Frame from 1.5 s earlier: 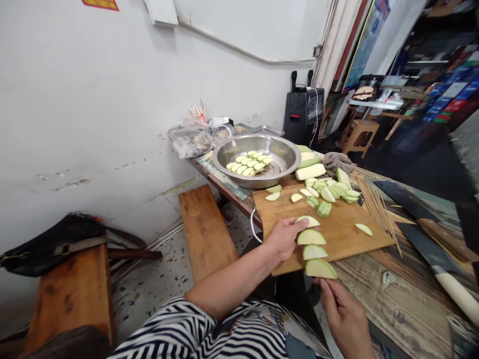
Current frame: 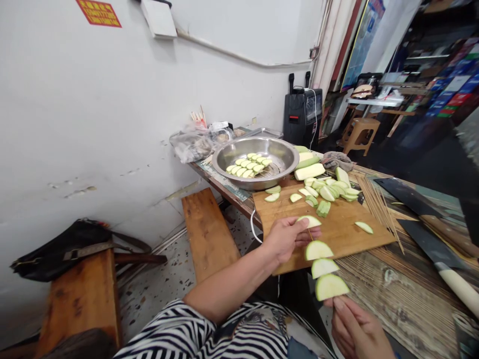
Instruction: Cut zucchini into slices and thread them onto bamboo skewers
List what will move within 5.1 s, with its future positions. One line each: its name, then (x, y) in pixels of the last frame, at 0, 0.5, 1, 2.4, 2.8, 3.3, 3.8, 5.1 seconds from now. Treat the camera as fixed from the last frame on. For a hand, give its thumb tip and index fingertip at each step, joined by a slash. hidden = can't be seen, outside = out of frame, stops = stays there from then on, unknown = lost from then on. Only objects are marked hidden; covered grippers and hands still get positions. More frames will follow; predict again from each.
bamboo skewer with zucchini slices: (324, 267) (329, 260) (326, 259) (329, 258) (327, 258) (328, 258) (325, 258) (325, 247)
half-moon zucchini slice: (311, 221) (321, 222) (315, 222) (321, 221) (317, 223) (318, 221) (313, 223) (315, 217)
left hand: (312, 219)/(315, 222) (318, 219)/(323, 223) (332, 239)/(330, 245) (342, 257)/(344, 266) (339, 253)/(339, 264) (347, 262)/(347, 269) (344, 262)/(342, 267) (346, 266)/(344, 275)
right hand: (335, 299)/(327, 311) (339, 293)/(331, 302) (330, 292)/(327, 298) (331, 295)/(321, 295) (329, 298)/(322, 292) (329, 296)/(323, 295) (332, 296)/(327, 298) (335, 282)/(328, 293)

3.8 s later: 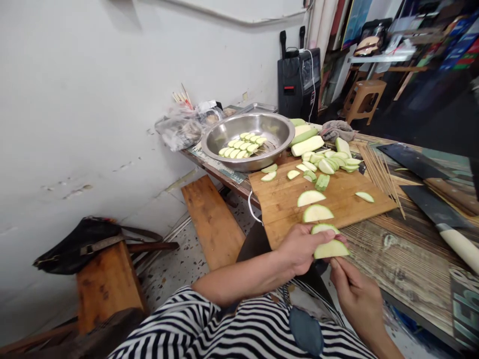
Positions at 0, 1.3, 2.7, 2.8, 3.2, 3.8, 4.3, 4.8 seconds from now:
bamboo skewer with zucchini slices: (323, 230) (323, 220) (302, 210) (302, 210) (301, 209) (263, 133) (248, 130) (247, 133)
half-moon zucchini slice: (311, 197) (312, 191) (291, 190) (289, 190) (288, 190) (242, 124) (236, 129) (237, 128)
left hand: (343, 233)/(341, 237) (344, 236)/(343, 245) (314, 223)/(309, 192) (315, 225)/(309, 195) (257, 192)/(252, 171) (233, 215)/(234, 203) (227, 215)/(231, 211) (223, 216)/(224, 208)
right hand: (331, 265)/(327, 267) (335, 252)/(328, 262) (318, 236)/(317, 236) (320, 240)/(320, 242) (325, 245)/(322, 240) (297, 150)/(300, 156) (263, 134)/(263, 129) (310, 111)/(315, 114)

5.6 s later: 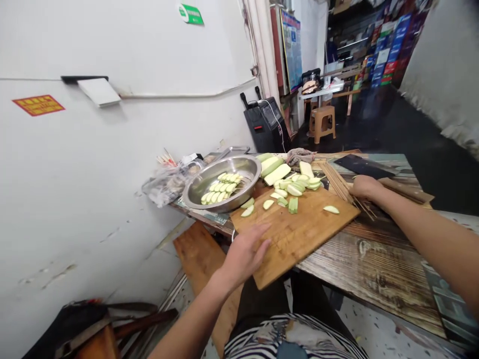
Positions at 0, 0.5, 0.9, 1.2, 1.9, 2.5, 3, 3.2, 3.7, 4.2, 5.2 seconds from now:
thin bamboo skewer: hidden (358, 185) (351, 242) (346, 252) (331, 253) (301, 253) (293, 263) (294, 263) (296, 263) stops
half-moon zucchini slice: hidden hidden hidden (308, 200) (298, 210) (275, 228) (268, 224) (269, 225) (269, 224) (271, 225) (275, 223)
left hand: (269, 239)/(274, 224) (298, 213)/(305, 197) (298, 212)/(304, 201) (309, 206)/(305, 198) (295, 204)/(302, 208) (274, 223)/(275, 226) (263, 220)/(266, 220) (264, 219)/(267, 220) (266, 219)/(269, 220) (267, 220)/(269, 220) (270, 220)/(274, 219)
right hand: (346, 186)/(350, 184) (364, 194)/(363, 202) (368, 269)/(357, 253) (362, 280)/(351, 266) (345, 284)/(335, 267) (305, 274)/(300, 253) (302, 284)/(295, 266) (304, 286)/(296, 267) (305, 283)/(298, 265) (304, 279)/(300, 268) (297, 265)/(293, 261)

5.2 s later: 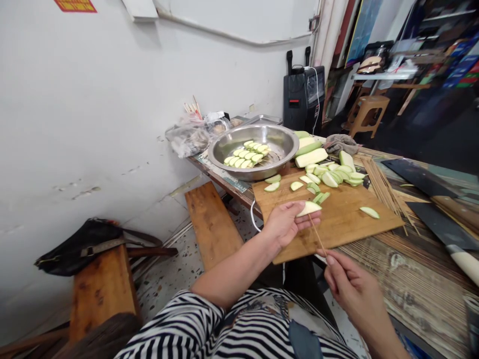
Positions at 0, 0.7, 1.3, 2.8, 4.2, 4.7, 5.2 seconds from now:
thin bamboo skewer: (326, 256) (327, 256) (329, 258) (337, 270) hidden hidden (324, 250)
half-moon zucchini slice: (309, 208) (311, 211) (315, 214) (322, 221) hidden hidden (327, 252)
left hand: (304, 204)/(309, 204) (307, 204)/(311, 207) (313, 206)/(314, 210) (316, 214)/(319, 215) unknown
right hand: (326, 258)/(317, 251) (325, 256)/(316, 254) (326, 258)/(320, 252) (327, 241)/(319, 248) unknown

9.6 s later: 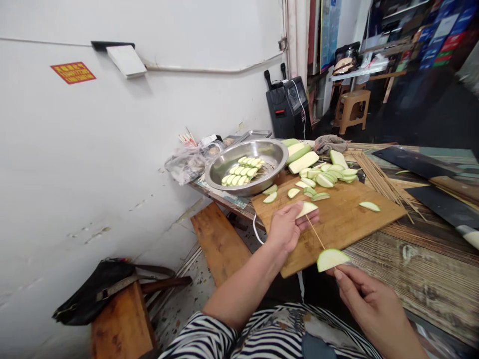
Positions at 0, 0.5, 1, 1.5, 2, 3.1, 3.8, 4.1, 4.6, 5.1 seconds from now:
thin bamboo skewer: (331, 259) (332, 258) (337, 260) (375, 260) (374, 261) (342, 262) (343, 262) (337, 259) (340, 260) (338, 255)
half-moon zucchini slice: (332, 259) (329, 252) (331, 245) (370, 248) (373, 258) (342, 261) (343, 261) (337, 257) (340, 258) (337, 252)
half-moon zucchini slice: (307, 208) (309, 209) (324, 225) (363, 233) (363, 241) (331, 245) (333, 244) (328, 241) (331, 242) (329, 236)
half-moon zucchini slice: hidden hidden hidden (322, 197) (326, 198) (304, 205) (310, 205) (310, 202) stops
left hand: (302, 202)/(306, 205) (305, 203)/(308, 205) (321, 215)/(325, 219) (328, 202)/(329, 193) (326, 198)/(329, 197) (299, 202)/(307, 203) (308, 200)/(314, 200) (308, 196)/(310, 196) (311, 198)/(314, 199) (307, 196)/(311, 198)
right hand: (332, 275)/(326, 274) (330, 261)/(321, 266) (333, 258)/(324, 257) (371, 263)/(362, 260) (376, 275)/(365, 271) (347, 278)/(338, 274) (344, 278)/(334, 275) (338, 271)/(329, 269) (343, 271)/(333, 276) (341, 265)/(331, 267)

